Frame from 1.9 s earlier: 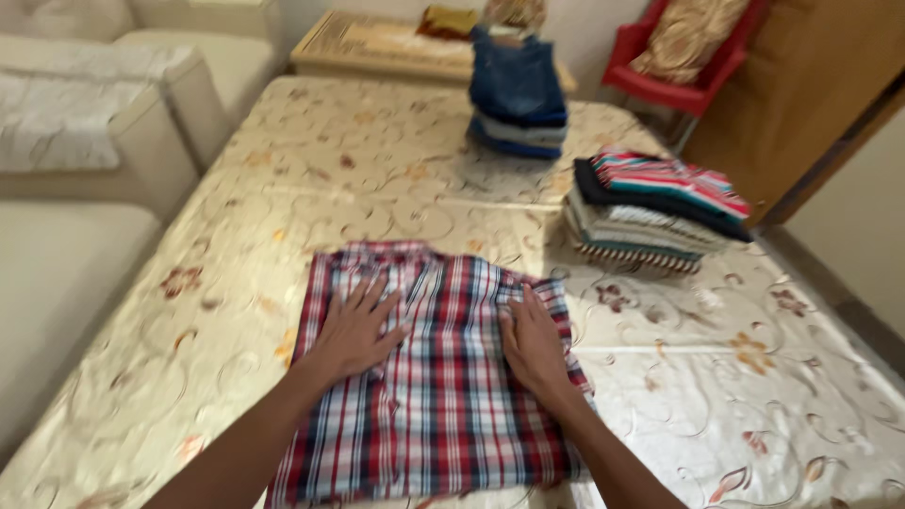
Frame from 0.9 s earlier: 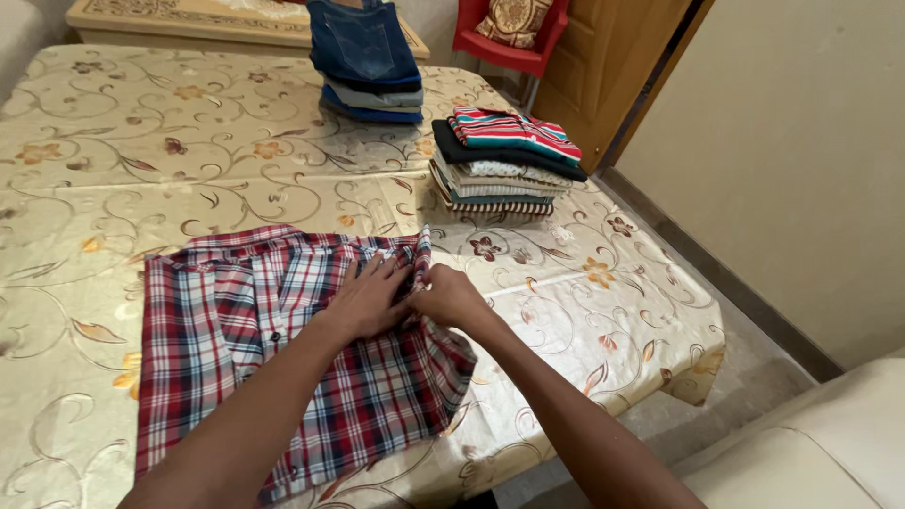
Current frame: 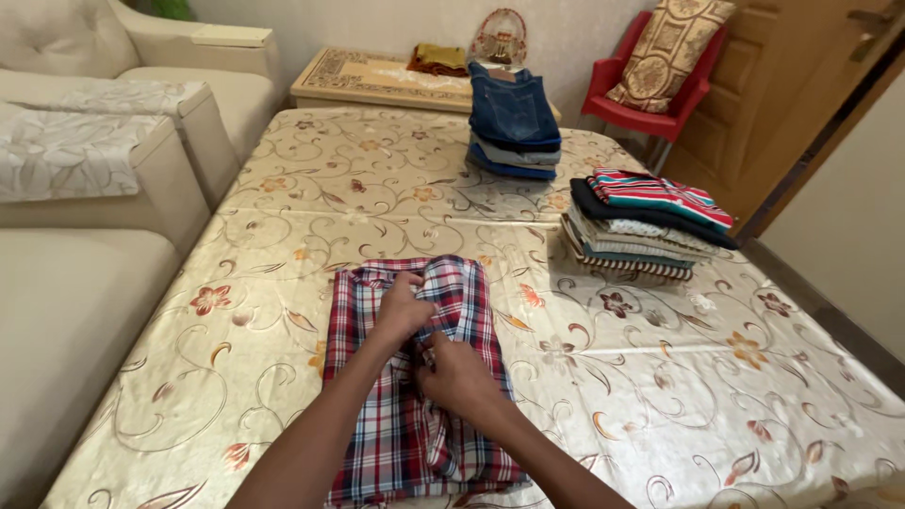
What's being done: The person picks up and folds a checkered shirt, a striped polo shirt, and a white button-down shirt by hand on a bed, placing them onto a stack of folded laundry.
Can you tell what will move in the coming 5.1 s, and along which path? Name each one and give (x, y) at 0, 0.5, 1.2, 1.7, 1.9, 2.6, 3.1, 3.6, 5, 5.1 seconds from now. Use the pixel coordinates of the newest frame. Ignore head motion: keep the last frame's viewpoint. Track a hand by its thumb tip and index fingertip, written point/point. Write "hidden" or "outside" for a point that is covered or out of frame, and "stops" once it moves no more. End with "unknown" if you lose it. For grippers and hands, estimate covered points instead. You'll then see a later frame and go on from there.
red, white and navy checkered shirt: (417, 379) (409, 366) (410, 329) (400, 327) (400, 336) (402, 329) (402, 339) (395, 318) (378, 300) (369, 302)
left hand: (437, 306)/(420, 285) (435, 320)/(444, 311) (426, 283)/(426, 264) (400, 331)/(391, 298) (395, 338)/(388, 306) (311, 370)/(339, 331) (312, 376)/(332, 370) (334, 309)/(318, 300) (386, 299)/(381, 273) (387, 306)/(384, 279)
right hand: (424, 371)/(435, 354) (430, 351)/(442, 323) (424, 323)/(436, 296) (416, 322)/(428, 292) (411, 359)/(421, 326) (503, 366)/(478, 322) (492, 374)/(486, 363) (461, 308)/(472, 313) (397, 270)/(402, 257) (376, 274)/(379, 262)

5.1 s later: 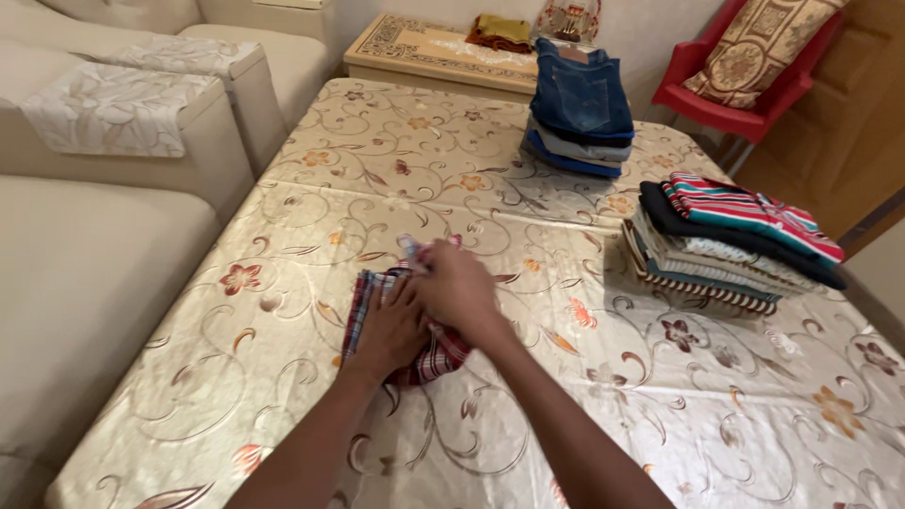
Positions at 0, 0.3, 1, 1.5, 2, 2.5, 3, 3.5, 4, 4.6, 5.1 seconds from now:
red, white and navy checkered shirt: (410, 318) (385, 301) (454, 280) (497, 329) (818, 93) (850, 161) (849, 189) (867, 233) stops
left hand: (428, 315)/(427, 284) (435, 324)/(431, 296) (406, 258)/(423, 269) (426, 304)/(413, 268) (651, 121)/(652, 95) (733, 171)/(723, 151) (676, 188)/(669, 184) (381, 88)/(367, 82) outside outside outside
right hand: (421, 284)/(424, 270) (338, 264)/(354, 272) (524, 307)/(531, 307) (551, 323)/(552, 305) (808, 163)/(809, 143) (877, 218)/(872, 201) (798, 230)/(807, 228) (474, 145)/(496, 122) outside outside outside

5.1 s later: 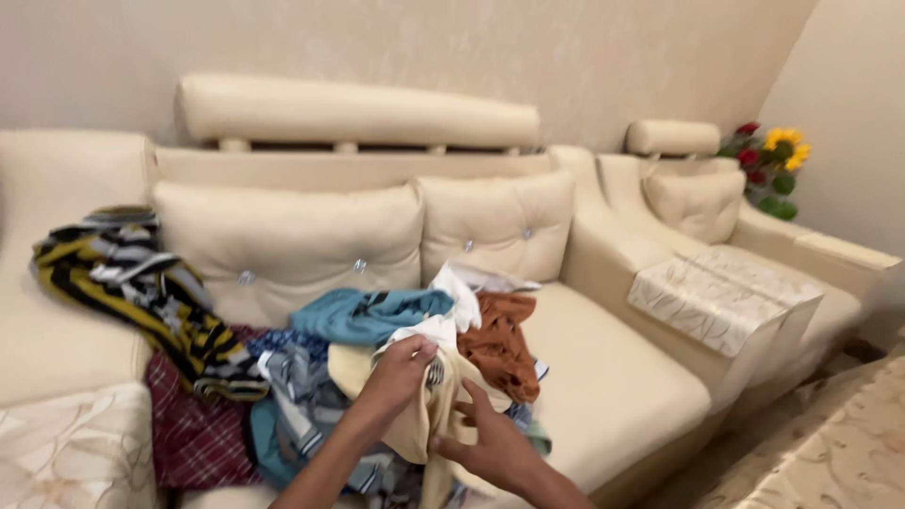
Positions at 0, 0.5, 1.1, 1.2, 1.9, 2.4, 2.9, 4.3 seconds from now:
cream polo shirt with dark stripes: (431, 403) (605, 355) outside outside outside outside outside outside
left hand: (434, 348)/(430, 364) (638, 255)/(624, 228) outside outside outside outside outside outside
right hand: (439, 448)/(465, 379) (679, 266)/(647, 250) outside outside outside outside unknown

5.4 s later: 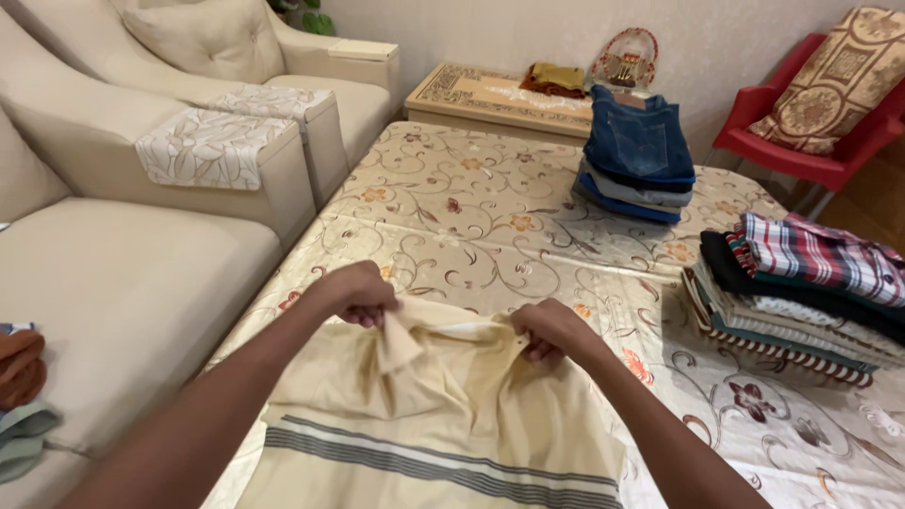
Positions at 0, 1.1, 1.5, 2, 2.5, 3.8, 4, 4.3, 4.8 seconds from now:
cream polo shirt with dark stripes: (438, 438) (445, 460) (447, 464) (444, 470) (444, 471) (431, 470) (434, 464) (431, 468) (440, 468)
left hand: (394, 305)/(381, 314) (456, 348)/(451, 351) (465, 379)/(461, 372) (463, 372)/(461, 369) (468, 379)/(466, 376) (447, 373)/(439, 361) (451, 391)/(441, 378) (455, 425)/(449, 404) (461, 369)/(457, 364)
right hand: (521, 326)/(532, 344) (474, 392)/(480, 381) (471, 375)/(478, 377) (480, 377)/(477, 371) (474, 383)/(477, 378) (469, 381)/(469, 399) (471, 378)/(473, 399) (461, 385)/(480, 388) (487, 359)/(489, 362)

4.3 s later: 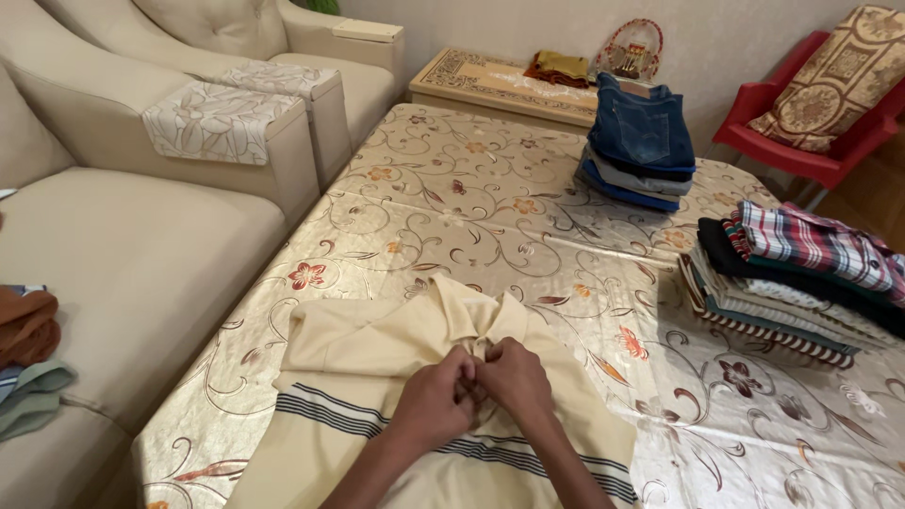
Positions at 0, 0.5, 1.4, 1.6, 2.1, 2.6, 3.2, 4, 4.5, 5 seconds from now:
cream polo shirt with dark stripes: (445, 438) (453, 439) (454, 446) (450, 442) (455, 447) (452, 442) (445, 430) (437, 409) (452, 306) (435, 187)
left hand: (469, 397)/(465, 376) (475, 345)/(471, 340) (477, 330)/(476, 336) (477, 329)/(476, 333) (483, 337)/(478, 336) (478, 343)/(481, 322) (472, 339)/(467, 329) (516, 324)/(515, 361) (494, 191)/(515, 213) (561, 3)/outside
right hand: (475, 360)/(493, 364) (501, 335)/(503, 339) (487, 340)/(488, 331) (485, 341)/(486, 332) (483, 342)/(487, 343) (480, 350)/(488, 350) (484, 346)/(485, 361) (542, 352)/(535, 361) (516, 269)/(499, 273) (495, 221)/(479, 234)

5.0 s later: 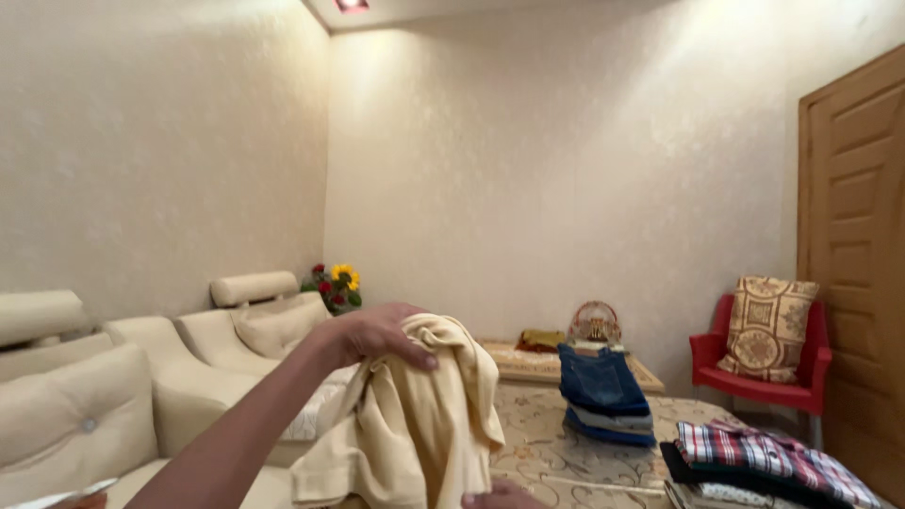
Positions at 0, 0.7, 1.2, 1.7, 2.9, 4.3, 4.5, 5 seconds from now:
cream polo shirt with dark stripes: (417, 431) (403, 375) (425, 459) outside outside outside outside outside
left hand: (436, 369)/(451, 345) (274, 258)/(284, 250) (304, 285)/(314, 282) (335, 448)/(345, 441) outside outside outside outside
right hand: (462, 455)/(455, 467) (569, 274)/(561, 250) (601, 299)/(598, 282) (586, 451)/(587, 444) outside outside outside outside

